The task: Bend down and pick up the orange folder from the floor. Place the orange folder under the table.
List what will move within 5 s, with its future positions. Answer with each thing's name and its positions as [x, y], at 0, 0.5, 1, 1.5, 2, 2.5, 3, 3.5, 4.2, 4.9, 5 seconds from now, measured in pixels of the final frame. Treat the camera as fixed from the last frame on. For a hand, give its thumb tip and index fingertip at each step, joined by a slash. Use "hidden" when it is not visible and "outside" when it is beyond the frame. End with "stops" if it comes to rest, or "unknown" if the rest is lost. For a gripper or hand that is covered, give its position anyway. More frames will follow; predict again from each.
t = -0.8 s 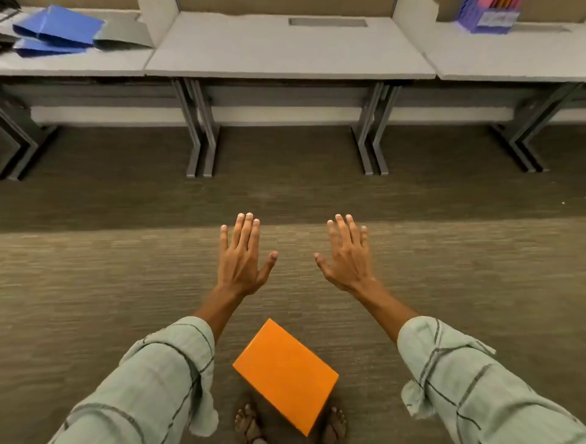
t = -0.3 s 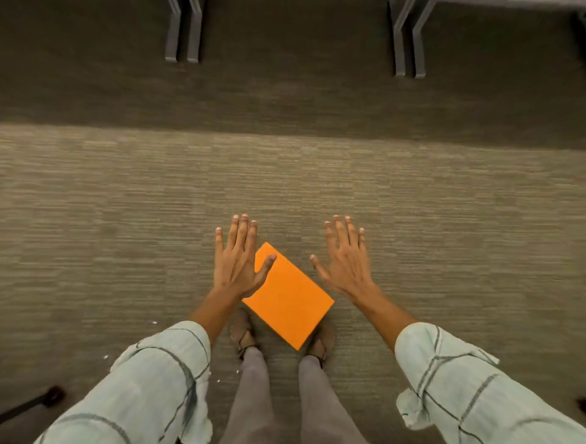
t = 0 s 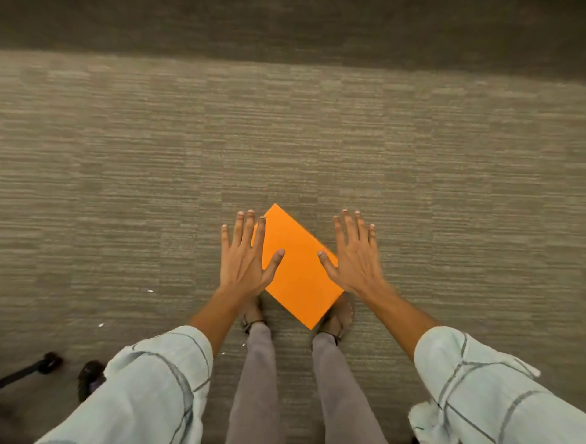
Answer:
orange box-shaped folder: [295, 266] [295, 266] [290, 261] [289, 259] [264, 195] [243, 102] outside outside outside outside outside
left hand: [283, 247]/[259, 220] [288, 269]/[270, 253] [284, 282]/[262, 267] [282, 278]/[259, 261] [243, 209]/[222, 176] [217, 103]/[202, 65] outside outside outside outside outside
right hand: [319, 252]/[337, 223] [299, 265]/[311, 241] [301, 276]/[309, 242] [307, 266]/[316, 230] [277, 209]/[307, 174] [253, 104]/[292, 79] outside outside outside outside outside

